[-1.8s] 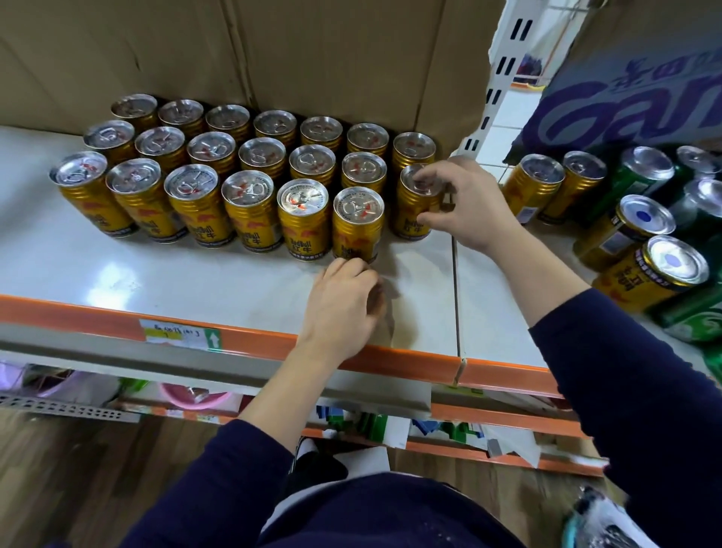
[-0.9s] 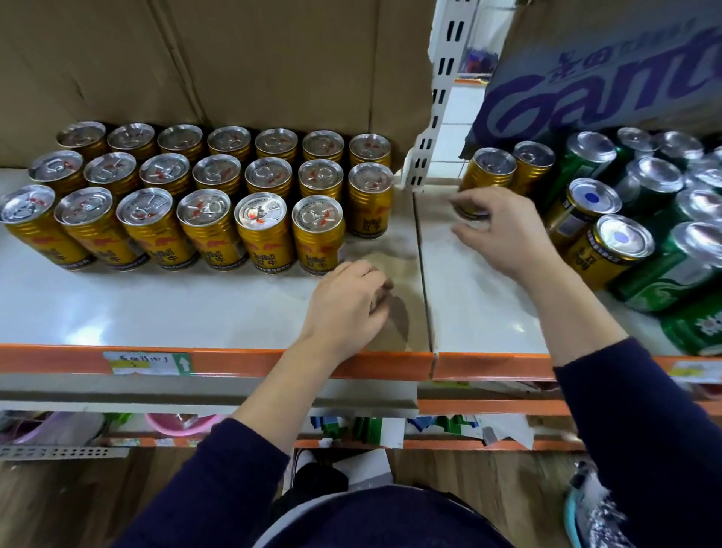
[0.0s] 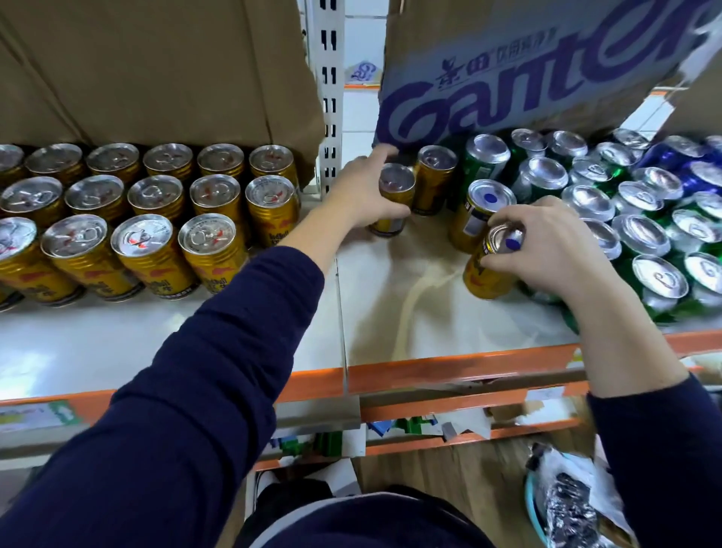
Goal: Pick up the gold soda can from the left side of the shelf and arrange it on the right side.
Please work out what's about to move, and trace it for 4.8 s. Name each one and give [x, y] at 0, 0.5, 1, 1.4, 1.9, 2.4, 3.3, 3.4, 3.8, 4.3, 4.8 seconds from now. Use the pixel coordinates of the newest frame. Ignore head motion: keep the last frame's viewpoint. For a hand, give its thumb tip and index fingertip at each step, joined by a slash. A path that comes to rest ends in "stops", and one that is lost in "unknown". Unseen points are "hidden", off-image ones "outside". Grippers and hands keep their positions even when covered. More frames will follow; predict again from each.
gold soda can: [391, 200] [341, 256] [282, 268] [272, 258] [283, 259] [269, 253] stops
gold soda can: [494, 261] [412, 262] [376, 249] [368, 255] [372, 270] [334, 219] [305, 193] [303, 193] [303, 193] [316, 184] [316, 184]
left hand: [412, 212]/[396, 159] [369, 263]/[342, 221] [319, 263]/[275, 223] [301, 256]/[257, 211] [303, 257]/[296, 221] [318, 321]/[311, 318] [315, 321]/[304, 322] [316, 321]/[305, 322] [311, 321]/[304, 319] [342, 315]/[340, 305] [422, 167]/[415, 137]
right hand: [484, 262]/[486, 226] [409, 280]/[433, 248] [364, 245]/[386, 190] [357, 255]/[383, 199] [363, 263]/[387, 219] [330, 213]/[346, 171] [304, 191]/[325, 160] [304, 190]/[326, 159] [303, 189]/[327, 158] [446, 208]/[458, 182] [472, 217]/[482, 192]

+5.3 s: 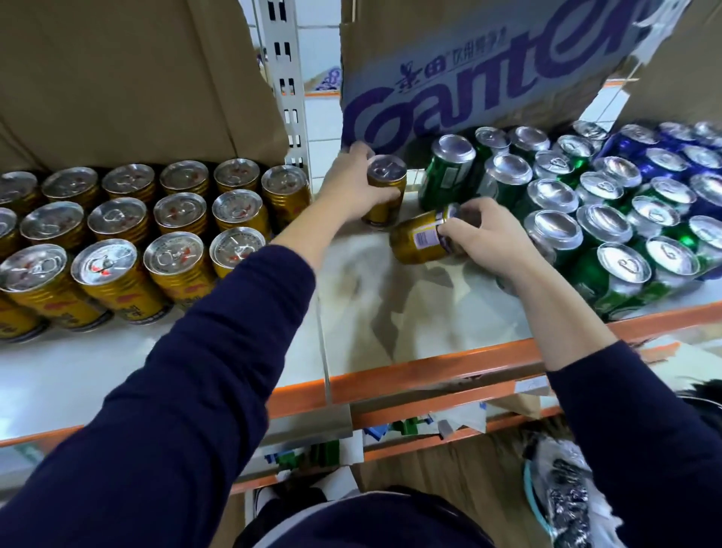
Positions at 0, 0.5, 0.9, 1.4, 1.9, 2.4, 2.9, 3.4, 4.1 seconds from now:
gold soda can: [385, 190] [350, 238] [359, 257] [326, 252] [297, 240] [294, 241] [281, 233] stops
gold soda can: [426, 236] [402, 245] [441, 256] [421, 276] [416, 272] [409, 275] [360, 281] [295, 285] [292, 283]
left hand: [395, 191]/[370, 156] [369, 243]/[343, 199] [366, 286]/[353, 220] [338, 270]/[315, 210] [308, 251]/[284, 194] [305, 255]/[285, 195] [288, 270]/[287, 250] [261, 347]/[257, 337] [267, 306]/[260, 285]
right hand: [440, 226]/[455, 212] [397, 261]/[410, 219] [432, 251]/[453, 203] [403, 269]/[411, 225] [398, 270]/[430, 220] [395, 277]/[409, 223] [362, 288]/[369, 229] [304, 297]/[309, 231] [319, 226]/[320, 233]

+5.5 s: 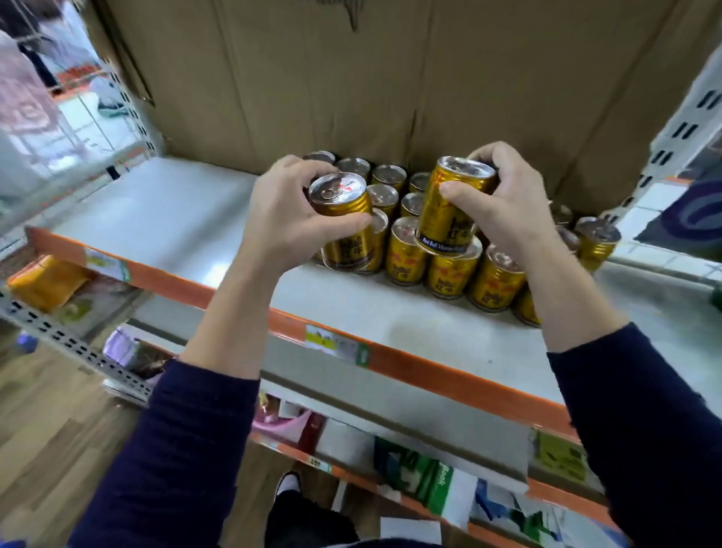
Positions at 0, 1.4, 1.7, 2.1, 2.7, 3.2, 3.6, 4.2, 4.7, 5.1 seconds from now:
gold soda can: [593, 243] [593, 243] [593, 243] [593, 242] [591, 241] [622, 214] [502, 177] [225, 176] [235, 206] [232, 205]
gold soda can: [453, 206] [286, 155] stops
gold soda can: [343, 220] [254, 174] [267, 184] stops
left hand: [372, 213]/[344, 178] [267, 184]/[265, 155] [269, 194]/[274, 157] [364, 203]/[371, 192] [402, 310]/[404, 305] [397, 310]/[401, 301] [336, 274]/[337, 272] [222, 251]/[222, 253] stops
right hand: [445, 183]/[466, 174] [311, 141]/[321, 144] [382, 154]/[383, 153] [510, 186]/[511, 182] [593, 244]/[599, 216] [606, 202]/[664, 182] [496, 159]/[536, 142] [216, 178]/[235, 151] [221, 205]/[253, 185] [218, 201]/[261, 183]

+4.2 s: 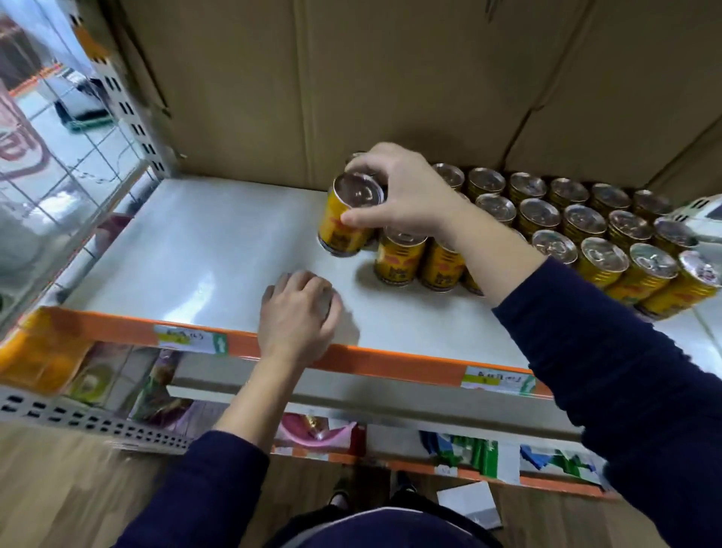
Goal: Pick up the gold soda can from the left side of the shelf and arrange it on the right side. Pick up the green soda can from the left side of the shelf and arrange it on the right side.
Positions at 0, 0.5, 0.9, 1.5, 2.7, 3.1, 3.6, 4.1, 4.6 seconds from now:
gold soda can: [349, 214] [347, 244] [347, 244] [360, 246] hidden hidden hidden hidden hidden
left hand: [334, 297]/[326, 297] [335, 299]/[328, 301] [335, 299]/[329, 297] [529, 328]/[525, 310] outside outside outside outside/[721, 238] outside
right hand: [342, 218]/[348, 179] [334, 246]/[357, 214] [330, 242]/[365, 210] [604, 297]/[613, 278] outside outside outside outside outside

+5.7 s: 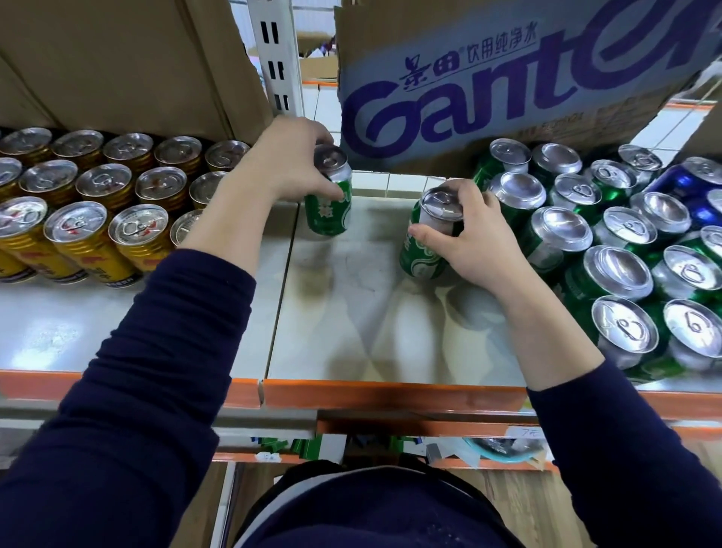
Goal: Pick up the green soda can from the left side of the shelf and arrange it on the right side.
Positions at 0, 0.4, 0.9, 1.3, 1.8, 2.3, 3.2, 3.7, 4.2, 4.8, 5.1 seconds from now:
green soda can: [328, 191] [333, 174] [336, 168] [330, 152] stops
green soda can: [430, 233] [432, 233] [422, 226] [374, 177] [374, 173] [380, 164] stops
green soda can: [513, 198] [513, 198] [513, 198] [513, 198] [513, 198] [507, 214] [342, 229] [348, 231] [322, 221] [323, 201] [322, 201]
green soda can: [553, 241] [553, 241] [553, 241] [553, 241] [553, 241] [540, 252] [437, 234] [430, 256] [430, 236] [434, 241] [433, 241]
left hand: [344, 193]/[330, 152] [342, 173]/[328, 134] [343, 199]/[329, 146] [352, 280]/[342, 255] [349, 280]/[341, 261] [500, 211]/[508, 171] [360, 229]/[340, 179] [349, 252]/[327, 208] [332, 232]/[317, 165] [349, 195]/[312, 152] [345, 194]/[308, 152]
right hand: [412, 228]/[440, 187] [412, 228]/[440, 184] [401, 227]/[428, 178] [361, 180]/[385, 134] [389, 186]/[411, 145] [541, 218]/[562, 203] [446, 262]/[461, 209] [410, 258]/[435, 214] [411, 236]/[437, 189] [412, 234]/[446, 199] [420, 223]/[447, 197]

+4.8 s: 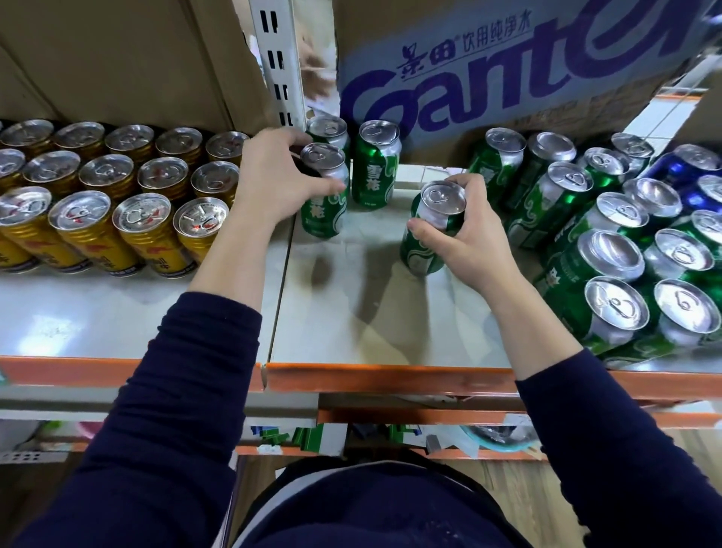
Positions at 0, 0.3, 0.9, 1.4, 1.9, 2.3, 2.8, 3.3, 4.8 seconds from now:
green soda can: [432, 227] [431, 227] [407, 220] [373, 197] [373, 187] stops
green soda can: [495, 162] [495, 162] [495, 162] [495, 162] [495, 162] [495, 162] [494, 172] [466, 220] [313, 231]
green soda can: [549, 203] [549, 203] [549, 203] [549, 203] [549, 203] [557, 202] [561, 203] [544, 217] [423, 255]
left hand: [348, 183]/[311, 141] [344, 182]/[308, 141] [320, 233]/[305, 202] [311, 271]/[304, 261] [329, 268]/[324, 257] [467, 210]/[468, 189] [527, 161]/[496, 128] [510, 208]/[463, 178] [338, 214]/[311, 183]
right hand: [410, 219]/[443, 186] [418, 209]/[444, 184] [409, 221]/[406, 172] [354, 200]/[384, 152] [399, 194]/[417, 159] [563, 180]/[573, 164] [548, 197]/[564, 176] [526, 222]/[531, 175] [409, 249]/[434, 211]

